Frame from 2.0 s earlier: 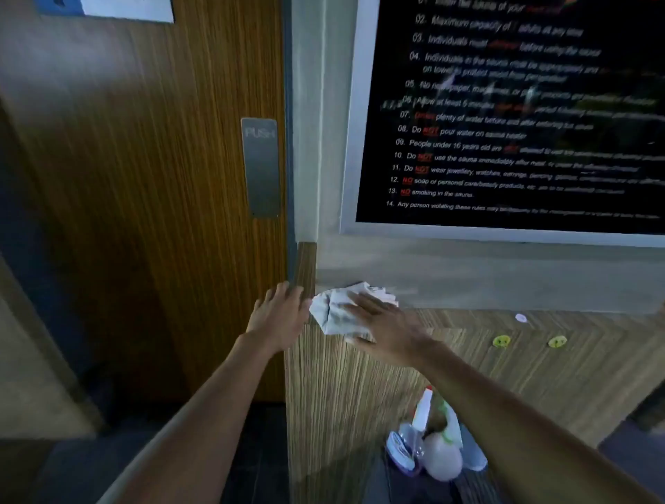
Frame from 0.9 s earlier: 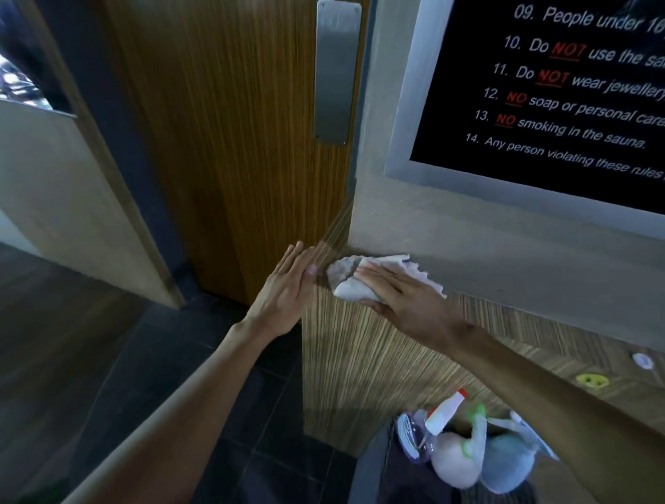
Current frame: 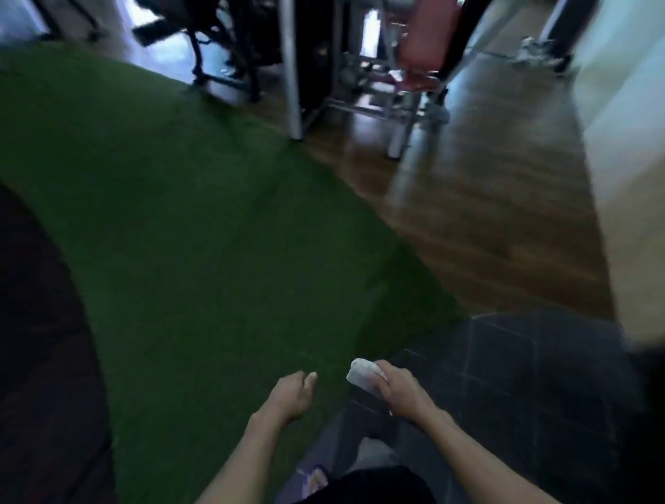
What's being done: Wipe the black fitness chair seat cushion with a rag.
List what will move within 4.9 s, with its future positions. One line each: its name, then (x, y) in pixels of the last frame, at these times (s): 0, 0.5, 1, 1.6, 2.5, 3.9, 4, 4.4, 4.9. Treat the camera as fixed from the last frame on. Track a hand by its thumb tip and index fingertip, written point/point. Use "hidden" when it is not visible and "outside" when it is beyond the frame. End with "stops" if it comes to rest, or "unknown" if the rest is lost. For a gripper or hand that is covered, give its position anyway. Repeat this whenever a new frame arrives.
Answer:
white cleaning rag: (366, 376) (204, 279) (100, 208) outside outside outside outside outside outside
left hand: (311, 373)/(305, 394) (164, 297)/(171, 315) (73, 227)/(82, 238) outside outside outside outside outside outside
right hand: (371, 372)/(371, 372) (202, 272)/(211, 277) (98, 202)/(111, 208) outside outside outside outside outside outside

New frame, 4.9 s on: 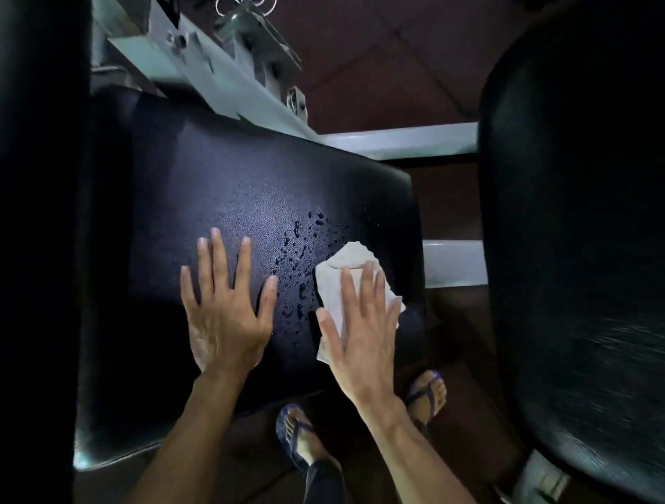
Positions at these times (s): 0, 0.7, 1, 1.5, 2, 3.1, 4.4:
white cleaning rag: (353, 296) (334, 205) (384, 312) (344, 300) (320, 207) (386, 266) (297, 323)
left hand: (265, 280)/(235, 243) (262, 273)/(237, 237) (256, 272)/(237, 237) (254, 272)/(236, 237) (254, 272)/(236, 237) (254, 272)/(236, 237) (321, 326)/(304, 287)
right hand: (324, 308)/(350, 265) (306, 194)/(335, 172) (362, 312)/(383, 274) (321, 309)/(331, 270) (301, 201)/(313, 174) (383, 248)/(405, 233) (382, 285)/(396, 255)

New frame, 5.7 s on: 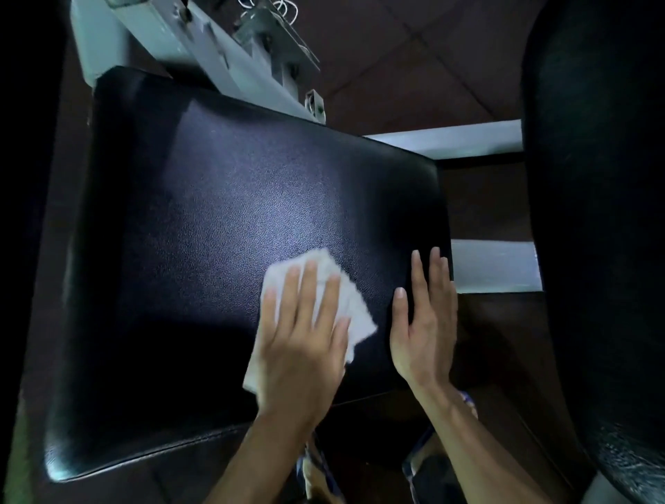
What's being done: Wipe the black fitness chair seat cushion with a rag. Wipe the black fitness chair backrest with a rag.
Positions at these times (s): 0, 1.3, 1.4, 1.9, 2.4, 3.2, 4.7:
white cleaning rag: (308, 317) (329, 297) (331, 301) (345, 312) (380, 166) (367, 276) hidden
left hand: (332, 318)/(322, 277) (269, 236)/(249, 197) (270, 237)/(250, 196) stops
right hand: (405, 289)/(421, 254) (318, 276)/(337, 246) (305, 294)/(341, 253) (308, 319)/(338, 279) (346, 156)/(375, 140) (350, 282)/(361, 249) unknown

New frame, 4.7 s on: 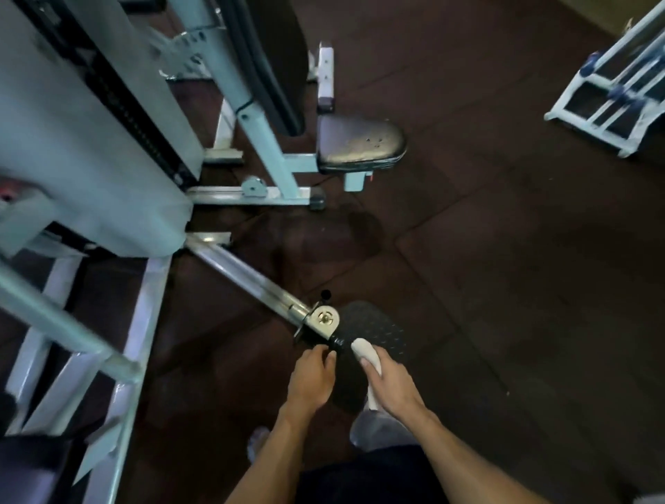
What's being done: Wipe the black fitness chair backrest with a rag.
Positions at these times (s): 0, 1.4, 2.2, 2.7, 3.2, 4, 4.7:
white cleaning rag: (368, 363) (393, 122) (376, 124) (384, 127) (364, 130) stops
left hand: (332, 352)/(328, 348) (356, 123)/(352, 125) (345, 133)/(339, 126) (344, 130)/(339, 126) (358, 122)/(353, 116) (371, 126)/(367, 122) (369, 129)/(365, 122)
right hand: (362, 357)/(365, 347) (392, 119)/(399, 113) (365, 119)/(372, 114) (376, 123)/(382, 119) (386, 125)/(391, 119) (387, 134)/(392, 124) (388, 134)/(392, 124)

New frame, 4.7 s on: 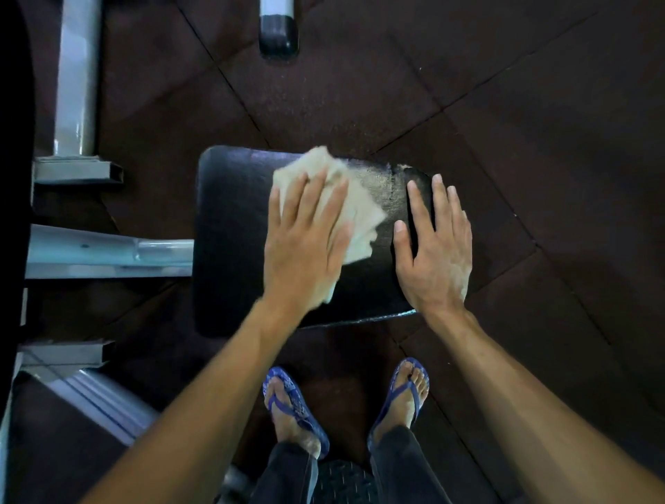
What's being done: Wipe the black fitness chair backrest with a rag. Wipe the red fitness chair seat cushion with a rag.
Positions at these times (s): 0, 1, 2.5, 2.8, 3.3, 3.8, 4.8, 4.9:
white cleaning rag: (325, 211) (359, 221) (367, 223) (372, 218) outside hidden hidden hidden
left hand: (344, 224)/(337, 186) (290, 230)/(281, 194) (285, 230)/(278, 194) (283, 238)/(282, 210) outside outside outside outside
right hand: (404, 223)/(419, 185) (324, 216)/(349, 182) (330, 246)/(351, 197) (355, 245)/(368, 204) outside unknown

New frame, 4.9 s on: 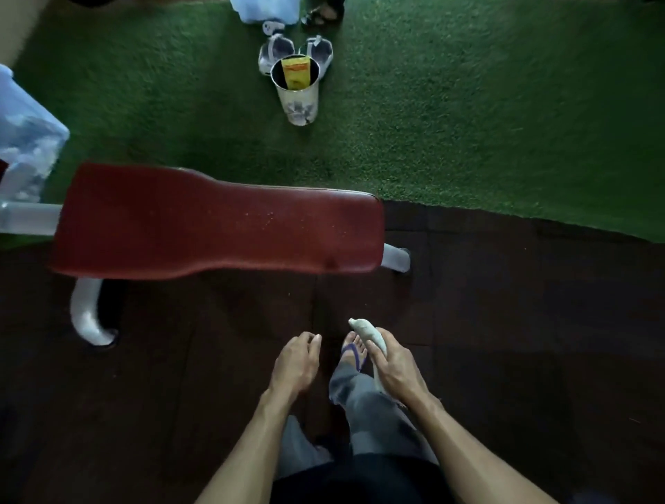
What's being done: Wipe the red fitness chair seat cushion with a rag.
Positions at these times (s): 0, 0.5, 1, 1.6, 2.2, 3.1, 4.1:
white cleaning rag: (370, 339) (352, 218) (343, 223) (346, 233) (349, 224) (305, 210) (283, 200)
left hand: (316, 337)/(316, 344) (281, 217)/(280, 215) (273, 222)/(268, 203) (273, 221)/(268, 203) (273, 221)/(268, 203) (272, 220)/(268, 204) (292, 198)/(285, 191)
right hand: (369, 343)/(365, 341) (348, 220)/(359, 212) (332, 232)/(341, 221) (336, 238)/(346, 230) (340, 228)/(350, 220) (293, 216)/(300, 204) (334, 234)/(346, 221)

